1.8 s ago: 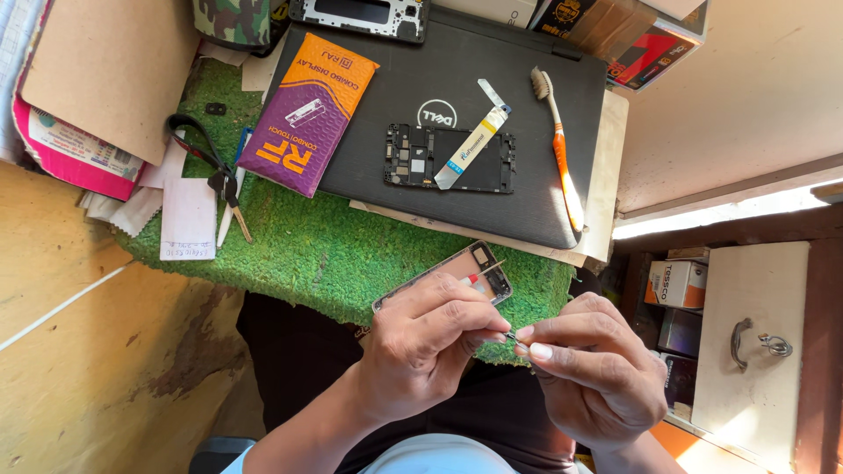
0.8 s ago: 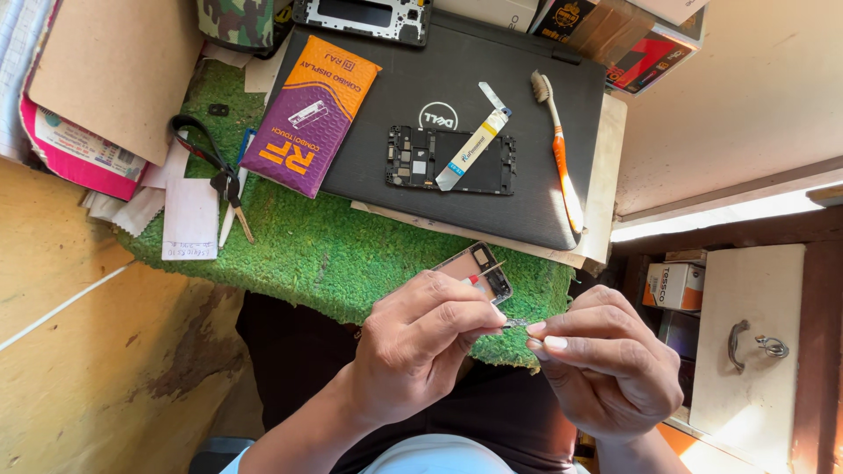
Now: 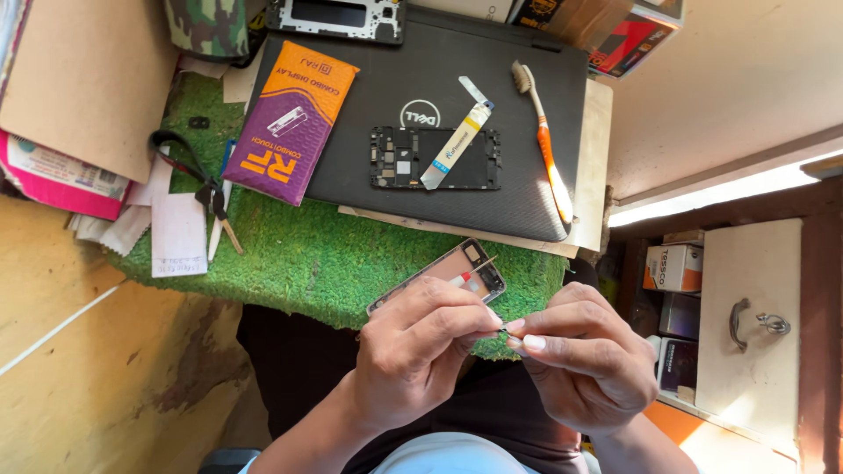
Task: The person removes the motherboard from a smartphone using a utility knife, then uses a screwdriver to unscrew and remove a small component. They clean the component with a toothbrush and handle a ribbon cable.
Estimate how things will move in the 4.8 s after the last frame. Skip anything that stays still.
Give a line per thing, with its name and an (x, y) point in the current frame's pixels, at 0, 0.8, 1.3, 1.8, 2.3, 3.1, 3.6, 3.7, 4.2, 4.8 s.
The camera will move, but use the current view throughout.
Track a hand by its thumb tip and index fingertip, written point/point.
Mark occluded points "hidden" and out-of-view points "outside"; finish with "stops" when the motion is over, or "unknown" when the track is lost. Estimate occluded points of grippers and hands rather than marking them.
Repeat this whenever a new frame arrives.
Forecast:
small circuit board with ribbon cable: (503, 330) (510, 312) (501, 309) (451, 269) (420, 254) (444, 265) (461, 286) (458, 287) (455, 290) (457, 269)
orange and white toothbrush: (544, 141) (544, 141) (544, 141) (544, 141) (531, 148) (532, 280) (558, 271) (540, 283) (540, 279) (553, 257)
left hand: (487, 325)/(490, 317) (489, 320)/(485, 313) (487, 316)/(480, 311) (422, 285)/(415, 274) (398, 253)/(398, 246) (427, 271)/(427, 265) (434, 278)/(441, 281) (435, 276)/(440, 281) (435, 271)/(440, 280) (442, 270)/(442, 269)
right hand: (510, 343)/(530, 337) (521, 330)/(549, 326) (524, 348)/(549, 342) (488, 269)/(480, 258) (491, 119)/(487, 110) (515, 269)/(500, 256) (541, 271)/(525, 267) (529, 276)/(512, 269) (524, 278)/(501, 271) (539, 255)/(527, 244)

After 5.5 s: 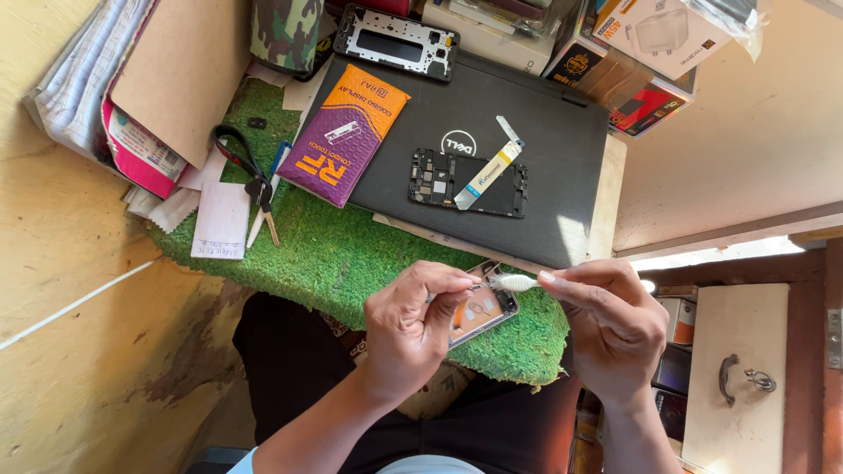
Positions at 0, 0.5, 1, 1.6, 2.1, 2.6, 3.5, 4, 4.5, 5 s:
small circuit board with ribbon cable: (477, 286) (481, 295) (496, 306) (503, 316) (498, 305) (500, 308) (505, 306) (498, 306) (493, 293) (489, 299)
orange and white toothbrush: (573, 284) (565, 293) (601, 343) (571, 375) (578, 313) (586, 308) (600, 309) (590, 312) (581, 306) (579, 317)
left hand: (466, 285)/(465, 280) (470, 291)/(469, 288) (484, 307)/(486, 299) (503, 329)/(496, 305) (495, 316)/(491, 292) (499, 314)/(494, 295) (501, 321)/(498, 302) (496, 316)/(497, 296) (486, 302)/(488, 285) (484, 311)/(484, 289)
right hand: (561, 291)/(540, 283) (543, 300)/(532, 288) (528, 319)/(538, 293) (517, 320)/(527, 317) (549, 306)/(543, 263) (541, 306)/(540, 289) (542, 311)/(530, 296) (531, 314)/(520, 303) (537, 302)/(526, 285) (542, 310)/(536, 286)

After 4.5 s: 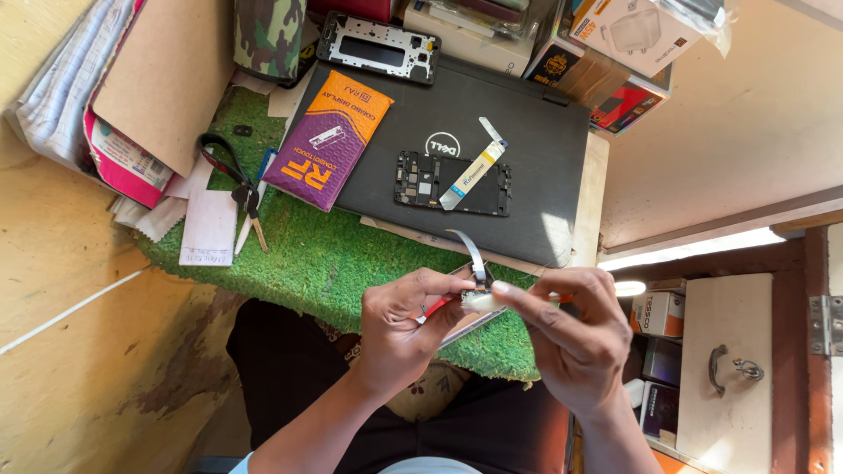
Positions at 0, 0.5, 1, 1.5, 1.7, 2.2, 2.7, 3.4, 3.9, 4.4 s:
orange and white toothbrush: (556, 296) (555, 309) (546, 323) (548, 326) (538, 335) (538, 337) (547, 328) (535, 333) (529, 329) (549, 320)
left hand: (471, 299)/(473, 282) (470, 308)/(470, 286) (469, 306)/(467, 292) (470, 305)/(467, 295) (469, 305)/(468, 297) (471, 306)/(469, 298) (467, 294)/(464, 290) (464, 292)/(465, 292) (460, 294)/(461, 294) (456, 289)/(458, 289)
right hand: (522, 298)/(509, 280) (528, 305)/(521, 281) (524, 313)/(524, 290) (521, 315)/(527, 292) (510, 327)/(516, 306) (511, 321)/(517, 299) (514, 319)/(518, 300) (504, 324)/(507, 307) (504, 318)/(508, 298) (525, 308)/(534, 288)

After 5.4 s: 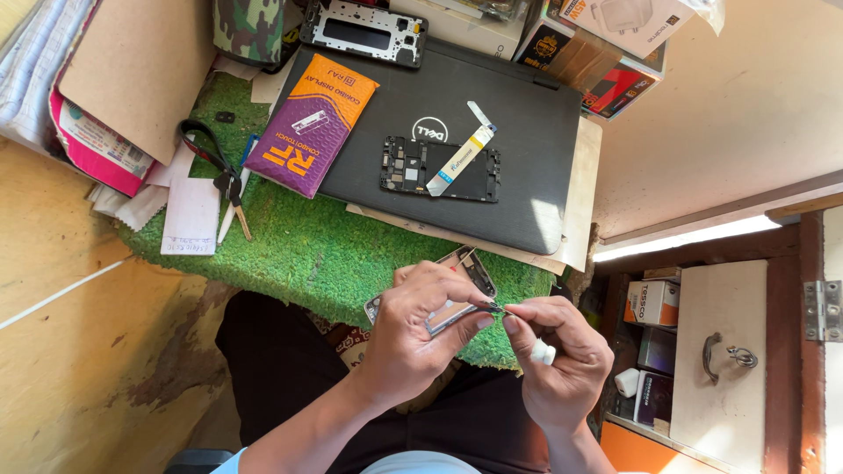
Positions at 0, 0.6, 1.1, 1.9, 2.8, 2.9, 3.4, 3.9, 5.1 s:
small circuit board with ribbon cable: (491, 308) (491, 318) (489, 320) (498, 339) (503, 352) (503, 352) (510, 357) (507, 363) (501, 361)
orange and white toothbrush: (540, 358) (547, 358) (542, 361) (565, 399) (566, 397) (566, 397) (569, 403) (565, 403) (549, 368)
left hand: (492, 321)/(486, 304) (485, 331)/(476, 325) (483, 334)/(472, 328) (493, 357)/(485, 333) (490, 359)/(493, 346) (491, 360)/(494, 348) (494, 370)/(494, 355) (496, 368)/(497, 349) (487, 348)/(487, 329)
right hand: (509, 320)/(514, 310) (511, 332)/(508, 325) (512, 335)/(506, 328) (508, 352)/(519, 347) (516, 355)/(523, 347) (514, 357)/(522, 350) (518, 358)/(529, 357) (506, 361)/(523, 358) (530, 350)/(520, 345)

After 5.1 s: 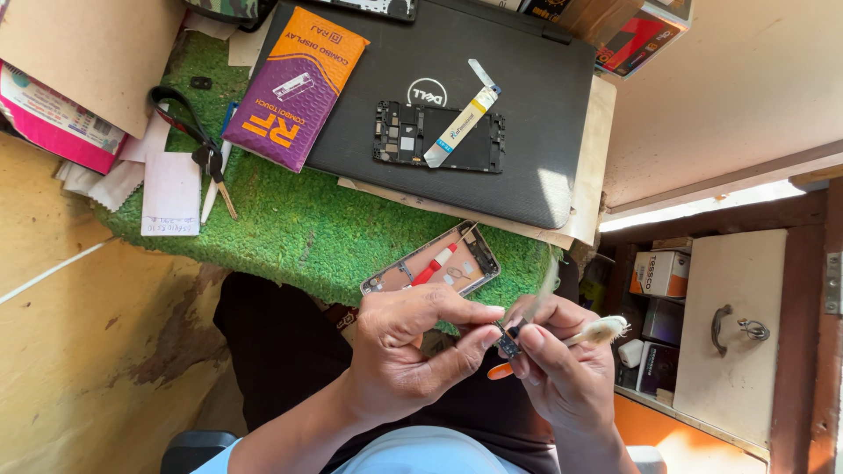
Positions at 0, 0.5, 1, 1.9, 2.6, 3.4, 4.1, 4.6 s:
small circuit board with ribbon cable: (506, 344) (507, 353) (507, 353) (518, 349) (511, 343) (499, 325) (487, 322) (462, 271)
orange and white toothbrush: (556, 349) (548, 355) (551, 357) (578, 391) (580, 380) (580, 369) (570, 364) (565, 334)
left hand: (490, 332)/(491, 312) (489, 341)/(493, 323) (492, 340)/(495, 322) (493, 360)/(493, 340) (487, 347)/(484, 333) (474, 323)/(472, 306) (490, 327)/(483, 307) (466, 288)/(462, 278)
right hand: (536, 330)/(526, 325) (536, 334)/(526, 346) (536, 341)/(521, 344) (508, 359)/(537, 360) (516, 348)/(545, 335) (516, 336)/(532, 326) (506, 327)/(525, 317) (509, 295)/(511, 288)

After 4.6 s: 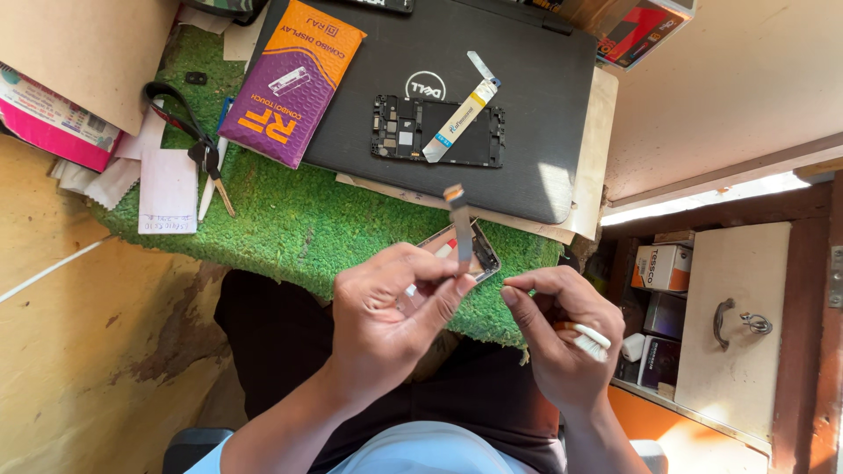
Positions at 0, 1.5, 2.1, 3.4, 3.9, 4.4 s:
small circuit board with ribbon cable: (462, 267) (498, 312) (484, 314) (469, 288) (465, 280) (462, 277)
orange and white toothbrush: (566, 329) (567, 331) (569, 303) (548, 324) (527, 339) (527, 316)
left hand: (466, 285)/(462, 274) (473, 308)/(498, 297) (464, 341)/(501, 292) (452, 318)/(480, 268) (451, 307)/(478, 259) (442, 294)/(471, 251)
right hand: (510, 291)/(512, 283) (527, 311)/(516, 313) (566, 320)/(549, 258) (516, 308)/(500, 293) (499, 320)/(478, 307) (500, 301)/(487, 286)

